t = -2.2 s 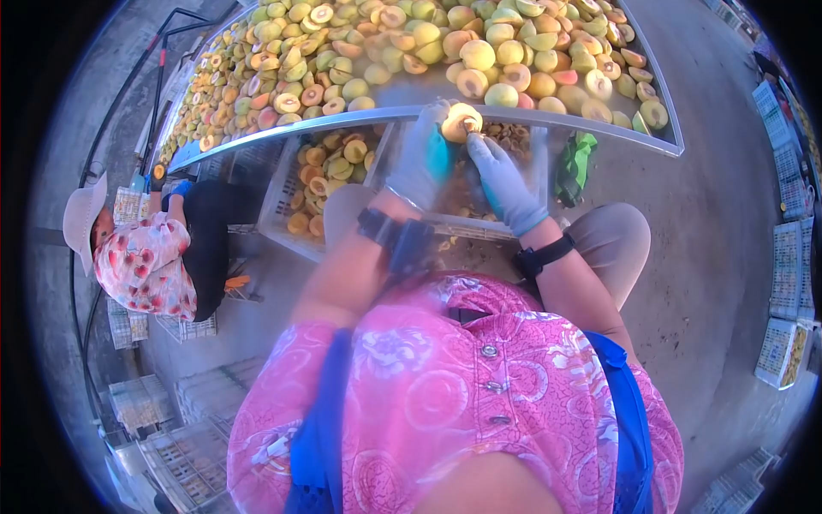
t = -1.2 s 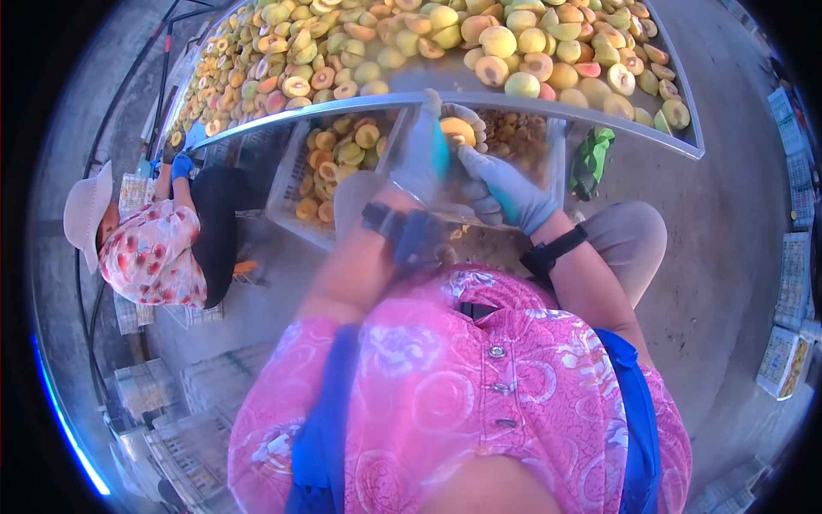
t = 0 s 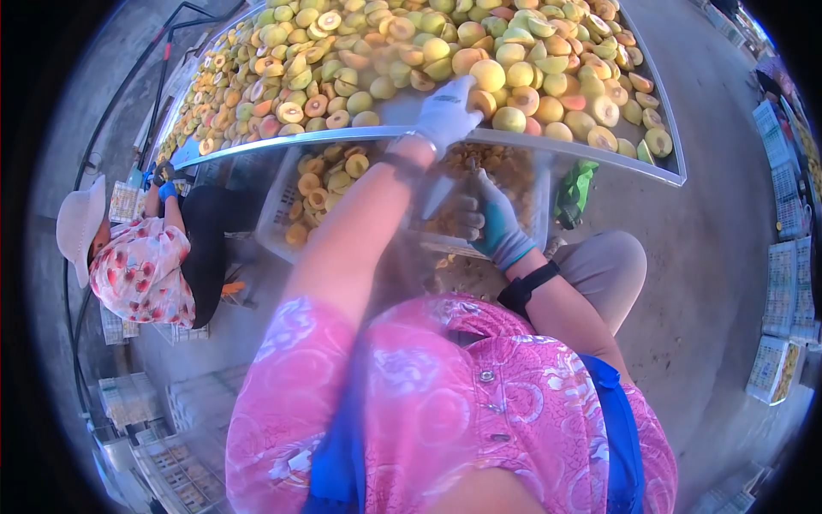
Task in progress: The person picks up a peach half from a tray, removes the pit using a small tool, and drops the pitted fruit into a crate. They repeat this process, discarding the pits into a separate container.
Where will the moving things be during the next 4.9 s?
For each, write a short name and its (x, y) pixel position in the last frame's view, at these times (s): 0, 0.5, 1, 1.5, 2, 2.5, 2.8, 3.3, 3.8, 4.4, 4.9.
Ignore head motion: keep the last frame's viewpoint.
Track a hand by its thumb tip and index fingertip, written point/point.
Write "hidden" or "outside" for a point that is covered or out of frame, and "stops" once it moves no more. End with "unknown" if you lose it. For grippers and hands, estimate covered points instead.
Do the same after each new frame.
small metal pitting tool: (474, 168) (490, 162) (476, 155) (463, 165) (459, 176) (453, 178) (452, 183) (445, 194) (423, 202) hidden hidden
red-blushed peach half: (482, 103) (481, 102) (452, 150) (455, 159) (459, 163) (456, 166) (454, 169) (451, 181) (425, 188) hidden hidden
large yellow peach half: (487, 75) (487, 75) (487, 75) (487, 75) (487, 75) (487, 75) (487, 75) (487, 75) (487, 75) (487, 75) (489, 94)
left hand: (481, 114)/(470, 81) (484, 113)/(463, 79) (430, 125)/(462, 131) (438, 138)/(460, 139) (432, 131)/(461, 144) (429, 129)/(463, 151) (430, 132)/(462, 157) (444, 136)/(466, 175) (410, 145)/(441, 167) (366, 117)/(357, 105) (487, 105)/(498, 78)
right hand: (483, 169)/(469, 185) (490, 167)/(472, 178) (477, 164)/(464, 177) (465, 174)/(451, 188) (462, 182)/(450, 201) (462, 181)/(451, 202) (457, 186)/(450, 207) (453, 197)/(448, 220) (436, 204)/(429, 229) (460, 189)/(455, 204) (457, 180)/(451, 192)

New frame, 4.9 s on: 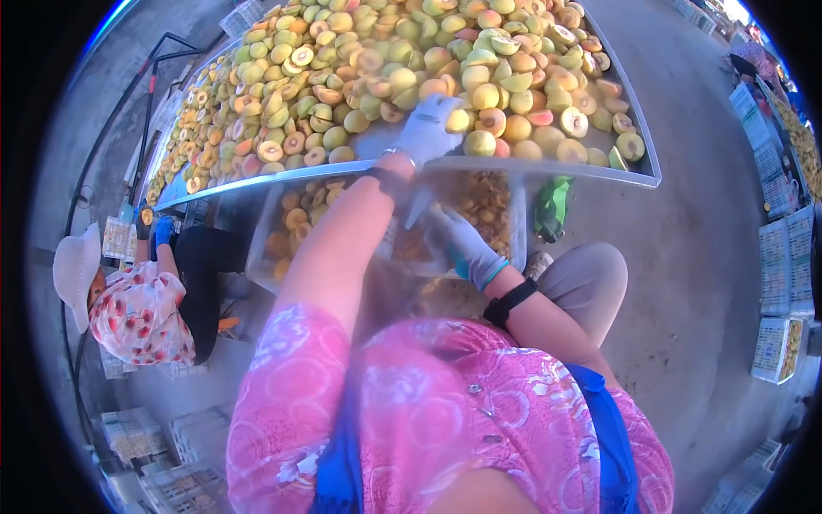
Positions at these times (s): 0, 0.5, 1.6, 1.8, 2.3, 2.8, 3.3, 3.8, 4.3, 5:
small metal pitting tool: hidden (438, 186) (436, 197) (430, 197) (427, 212) (409, 230) (400, 231) (434, 201) (440, 200) (438, 241)
large yellow peach half: (456, 120) (417, 157) (432, 182) (427, 186) (427, 197) (416, 217) (391, 213) hidden hidden hidden
small orange peach half: (435, 120) (435, 120) (435, 120) (435, 120) (435, 120) (435, 120) (435, 120) (435, 120) (435, 123) (380, 174)
left hand: (455, 132)/(463, 103) (428, 161)/(425, 141) (406, 162)/(434, 166) (399, 155)/(436, 166) (403, 159)/(439, 178) (409, 178)/(435, 213) (363, 187)/(395, 190) (397, 135)/(382, 115) (439, 131)/(412, 102) (350, 175)/(375, 153)
right hand: (430, 209)/(425, 221) (440, 197)/(430, 208) (437, 204)/(421, 221) (436, 205)/(421, 223) (432, 220)/(424, 241) (424, 236)/(418, 260) (415, 232)/(412, 257) (438, 205)/(429, 221) (439, 206)/(434, 223) (439, 264)/(437, 259)

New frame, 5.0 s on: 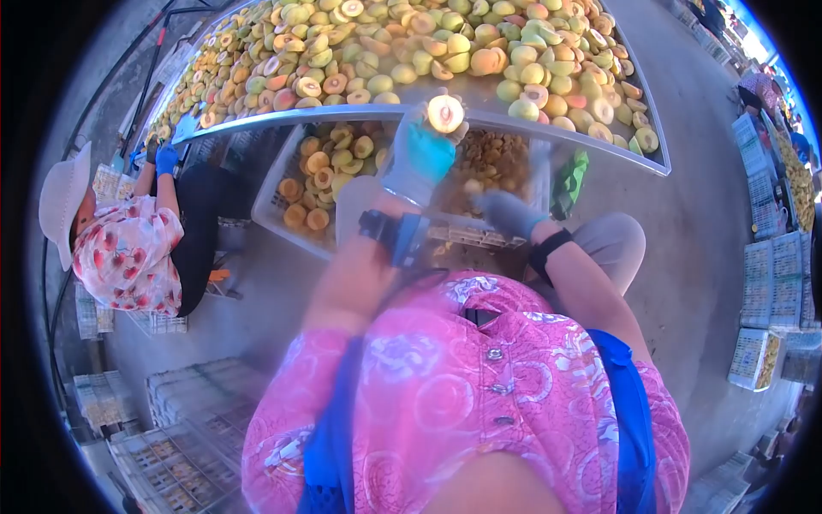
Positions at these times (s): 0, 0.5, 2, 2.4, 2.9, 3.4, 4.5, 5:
small metal pitting tool: (474, 193) (489, 158) (460, 157) (455, 170) (442, 159) (444, 176) (458, 172) (460, 162)
small orange peach half: (444, 113) (425, 124) (446, 150) (445, 161) (437, 149) (440, 163) (460, 163) (443, 151)
left hand: (421, 106)/(443, 94) (397, 118)/(423, 113) (418, 126)/(461, 139) (429, 129)/(459, 151) (412, 136)/(446, 140) (421, 128)/(448, 147) (462, 123)/(470, 153) (415, 112)/(439, 133)
right hand: (474, 215)/(470, 211) (482, 173)/(480, 176) (455, 168)/(459, 164) (451, 180)/(458, 180) (442, 171)/(433, 176) (449, 180)/(443, 197) (463, 173)/(456, 195) (470, 166)/(466, 190)

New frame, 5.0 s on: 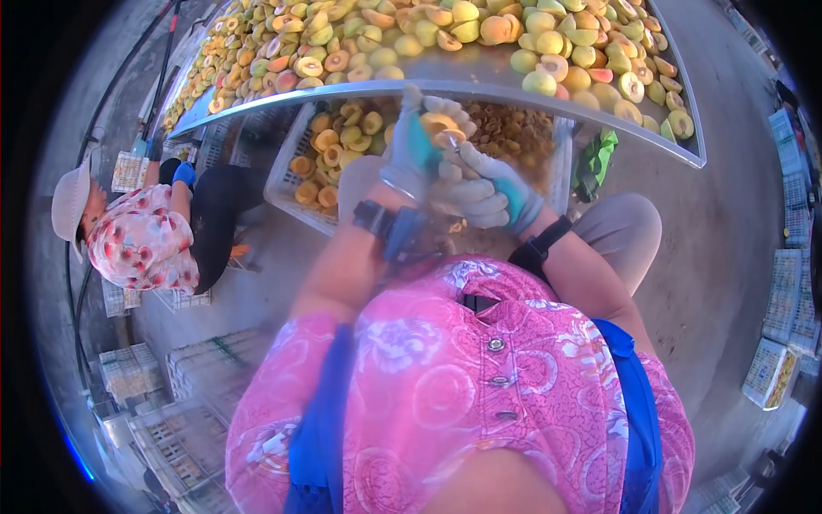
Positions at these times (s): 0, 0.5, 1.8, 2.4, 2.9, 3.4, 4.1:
small metal pitting tool: (453, 144) (498, 138) (504, 112) (492, 124) (487, 140) (481, 123) (489, 114)
pale green peach half: (538, 84) (538, 84) (491, 104) (487, 114) (492, 129) (406, 108) hidden
left hand: (407, 89)/(436, 110) (496, 74)/(473, 55) (478, 83)/(498, 80) (470, 72)/(501, 97) (495, 87)/(506, 128) (386, 79)/(416, 79) (453, 8)/(420, 6)
right hand: (467, 148)/(459, 177) (499, 133)/(483, 150) (507, 117)/(495, 133) (499, 132)/(482, 154) (494, 146)/(484, 170) (501, 129)/(487, 151) (497, 118)/(477, 136)

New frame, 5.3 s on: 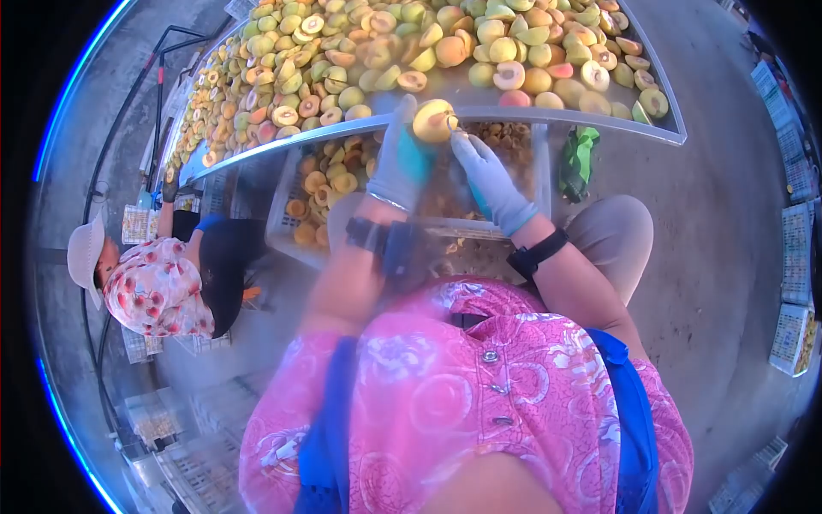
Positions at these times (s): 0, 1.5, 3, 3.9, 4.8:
small metal pitting tool: (453, 127) (450, 156) (438, 175) (427, 186) (400, 192)
golden yellow peach half: (433, 121) (450, 138) (439, 161) (433, 172) (404, 173)
left hand: (414, 103)/(441, 106) (425, 107)/(457, 123) (419, 120)/(451, 146) (427, 134)/(443, 159) (375, 144)/(402, 152)
right hand: (459, 136)/(447, 148) (453, 158)/(445, 178) (444, 179)/(440, 204) (434, 189)/(433, 215) (414, 195)/(409, 221)

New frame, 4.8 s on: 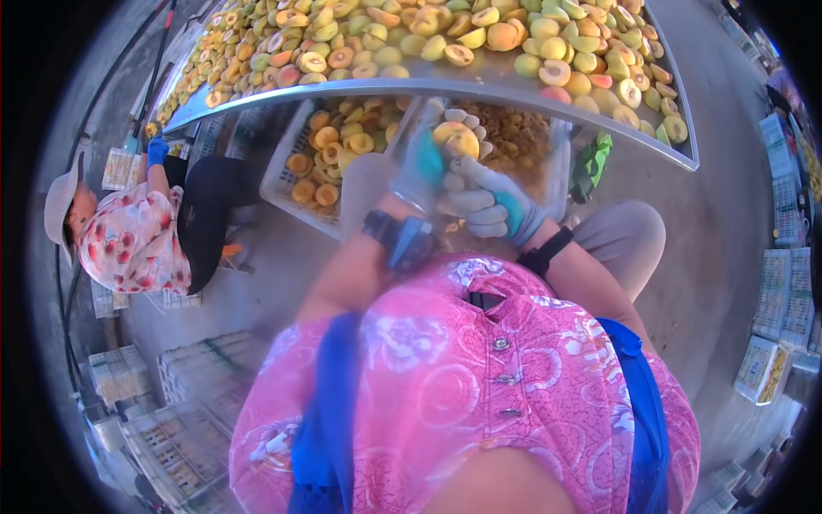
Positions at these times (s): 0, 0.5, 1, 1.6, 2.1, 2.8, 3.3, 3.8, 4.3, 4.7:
small metal pitting tool: (455, 155) (492, 113) (504, 98) (516, 82) (502, 96) (493, 115) (494, 122) (487, 131) (488, 140) (485, 148)
golden yellow peach half: (455, 139) (336, 120) hidden hidden hidden hidden hidden hidden hidden hidden
yellow-green peach half: (434, 48) (434, 48) (434, 48) (450, 53) (480, 89) (485, 104) (486, 112) (487, 120) (490, 127) (490, 134)
left hand: (432, 103)/(457, 117) (311, 100)/(332, 95) (423, 41)/(425, 20) (454, 50)/(445, 42) (459, 68)/(487, 77) (463, 73)/(492, 86) (484, 77)/(506, 99) (470, 77)/(501, 104) (478, 79)/(504, 121) (483, 89)/(501, 124)
right hand: (466, 162)/(460, 187) (501, 118)/(485, 138) (545, 90)/(525, 106) (522, 88)/(502, 102) (504, 105)/(494, 118) (499, 124)/(481, 136) (504, 130)/(490, 151) (493, 136)/(481, 157) (495, 144)/(489, 168) (492, 150)/(484, 173)

